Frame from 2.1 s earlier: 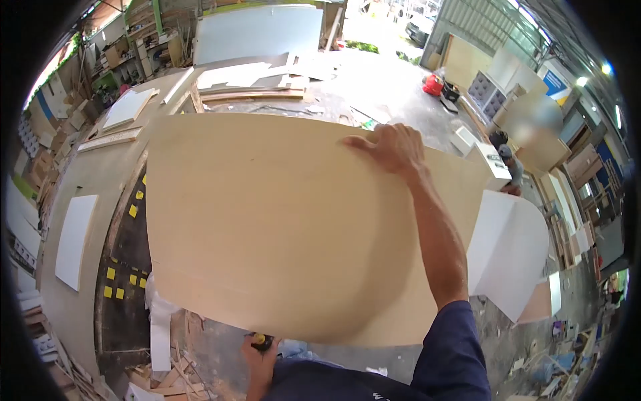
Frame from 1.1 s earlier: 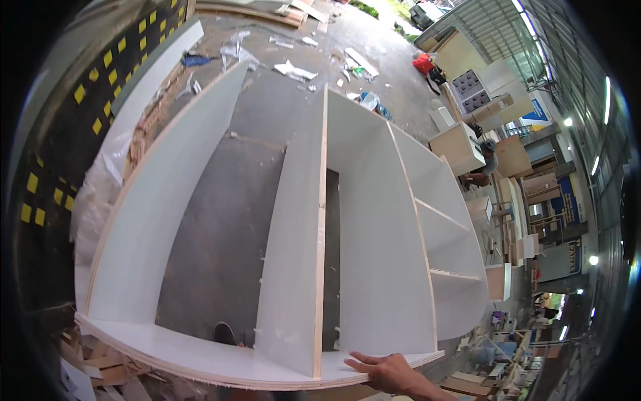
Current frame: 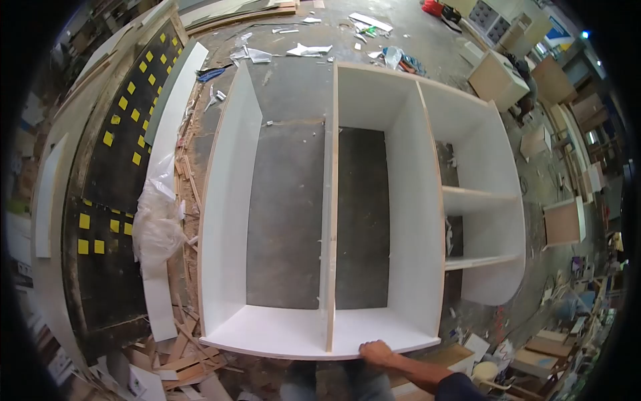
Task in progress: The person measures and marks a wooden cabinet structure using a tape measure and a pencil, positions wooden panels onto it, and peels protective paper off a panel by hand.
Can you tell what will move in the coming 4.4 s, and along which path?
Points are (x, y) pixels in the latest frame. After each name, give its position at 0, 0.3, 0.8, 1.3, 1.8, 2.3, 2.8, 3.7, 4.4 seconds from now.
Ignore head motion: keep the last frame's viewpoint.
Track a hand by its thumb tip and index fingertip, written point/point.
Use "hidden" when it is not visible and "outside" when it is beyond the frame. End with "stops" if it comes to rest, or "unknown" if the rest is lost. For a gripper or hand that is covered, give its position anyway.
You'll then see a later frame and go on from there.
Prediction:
white wooden cabinet frame: (349, 211) (358, 206) (378, 219) (381, 239) (403, 282) stops
black tape measure: hidden hidden hidden hidden (145, 396) (94, 349) (43, 218) (97, 79) (115, 62)

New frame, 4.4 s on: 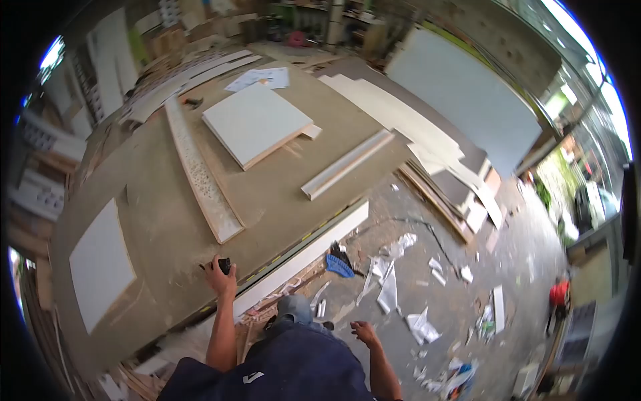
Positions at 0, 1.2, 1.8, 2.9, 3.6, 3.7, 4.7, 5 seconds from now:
white laminated wooden panel: (256, 122) (255, 122) (279, 133) (257, 158) (363, 276) (349, 278) (308, 250) (329, 203)
left hand: (233, 268)/(217, 256) (328, 325)/(322, 340) (283, 200)/(279, 202) (364, 157)/(352, 119) (436, 312)/(433, 341) (441, 317)/(434, 344) (422, 255)/(400, 273) (410, 237)/(395, 247)
right hand: (350, 323)/(349, 325) (301, 132)/(313, 119) (325, 138)/(319, 140) (324, 142)/(306, 159) (393, 198)/(393, 222) (396, 197)/(397, 221) (346, 131)/(324, 143) (349, 133)/(333, 136)

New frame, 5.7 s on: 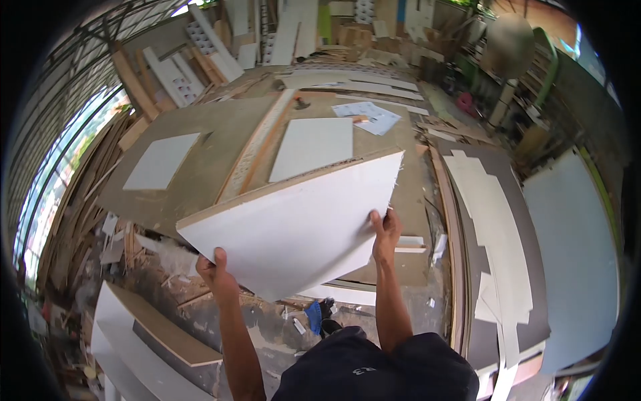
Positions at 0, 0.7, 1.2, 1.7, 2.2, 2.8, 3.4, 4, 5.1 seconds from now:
white laminated wooden panel: (298, 226) (329, 211) (313, 218) (298, 238) (298, 241) (301, 236) (310, 230) (315, 217) (287, 204)
strip of white protective paper: hidden hidden hidden hidden hidden hidden (434, 193) (360, 357) (360, 357)
left hand: (218, 249)/(223, 243) (239, 226)/(240, 216) (217, 207)/(225, 196) (226, 211)/(227, 195) (232, 213)/(229, 193) (232, 212)/(231, 193) (233, 212)/(231, 192) (222, 207)/(227, 191) (217, 195)/(237, 176)
right hand: (371, 211)/(376, 204) (435, 162)/(437, 163) (380, 181)/(404, 164) (287, 193)/(288, 180) (298, 185)/(297, 180) (336, 178)/(335, 172) (458, 236)/(457, 234) (368, 302)/(376, 303) (245, 222)/(227, 211)

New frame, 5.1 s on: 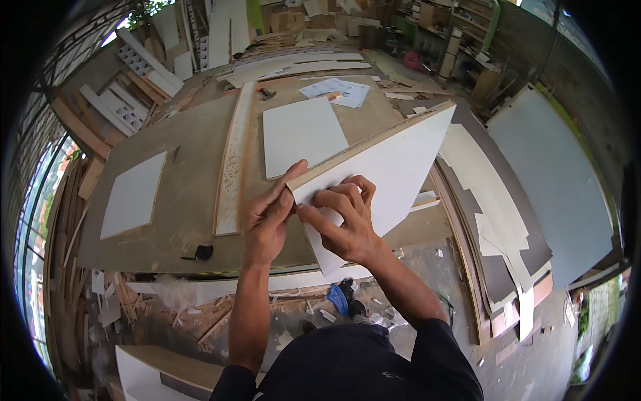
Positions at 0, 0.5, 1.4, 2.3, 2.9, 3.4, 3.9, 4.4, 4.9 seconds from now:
white laminated wooden panel: (376, 180) (369, 177) (383, 195) (388, 196) (395, 188) (388, 185) (387, 188) (376, 185) (382, 187)
large piece of white protective paper: hidden hidden (360, 211) (442, 209) (407, 207) (405, 238) (399, 320) (411, 321) (411, 321)
left hand: (285, 193)/(297, 165) (291, 188)/(299, 158) (300, 202)/(309, 171) (322, 192)/(307, 179) (323, 190)/(303, 176) (316, 183)/(299, 170) (312, 178)/(298, 164) (275, 187)/(293, 159) (284, 195)/(305, 171)
right hand: (315, 218)/(301, 208) (303, 211)/(304, 202) (363, 237)/(363, 240) (397, 262)/(394, 263) (413, 211)/(406, 218) (412, 265)/(409, 270) (412, 333)/(413, 336) (347, 243)/(357, 234) (299, 210)/(303, 210)

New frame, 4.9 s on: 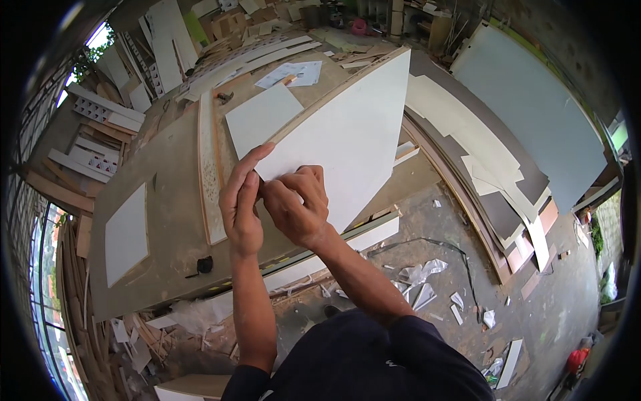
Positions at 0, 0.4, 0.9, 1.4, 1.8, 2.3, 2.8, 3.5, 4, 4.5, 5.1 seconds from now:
white laminated wooden panel: (343, 140) (342, 140) (340, 141) (344, 142) (345, 144) (344, 147) (340, 145) (330, 148) stops
torn piece of white protective paper: hidden hidden hidden hidden hidden hidden hidden (291, 205) (320, 199) (356, 218) (409, 248)
left hand: (247, 176)/(262, 148) (247, 171)/(262, 146) (250, 172)/(261, 144) (254, 175)/(268, 145) (255, 175)/(271, 148) (257, 176)/(272, 148) (250, 173)/(263, 144) (247, 168)/(260, 140) (269, 167)/(256, 138) (265, 164)/(251, 135) (264, 167)/(250, 137)
right hand: (270, 189)/(270, 185) (270, 185)/(274, 180) (269, 189)/(269, 181) (274, 187)/(273, 181) (274, 189)/(276, 182) (277, 188)/(278, 185) (275, 185)/(277, 177) (308, 208)/(309, 209) (331, 205)/(333, 205) (364, 255)/(368, 249) (368, 261)/(372, 248)

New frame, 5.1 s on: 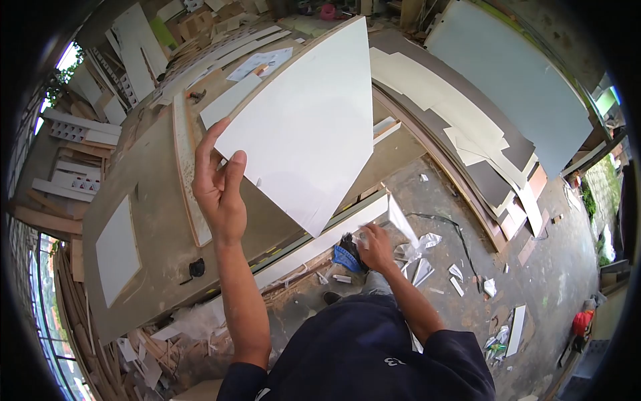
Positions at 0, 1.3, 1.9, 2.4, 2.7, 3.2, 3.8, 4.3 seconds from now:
white laminated wooden panel: (306, 125) (305, 127) (305, 132) (309, 131) (306, 131) (305, 134) (318, 127) (303, 127)
torn piece of white protective paper: (403, 223) (400, 259) stops
left hand: (239, 152)/(222, 123) (237, 154)/(222, 124) (239, 153)/(223, 123) (239, 156)/(223, 125) (237, 153)/(221, 123) (237, 154)/(222, 124) (235, 160)/(218, 130) (235, 162)/(213, 137)
right hand: (361, 241)/(364, 228) (327, 274)/(318, 264) (330, 222)/(328, 216) (325, 197)/(325, 192) (319, 234)/(320, 230) (323, 244)/(330, 240) (301, 227)/(327, 203) (339, 143)/(356, 139)

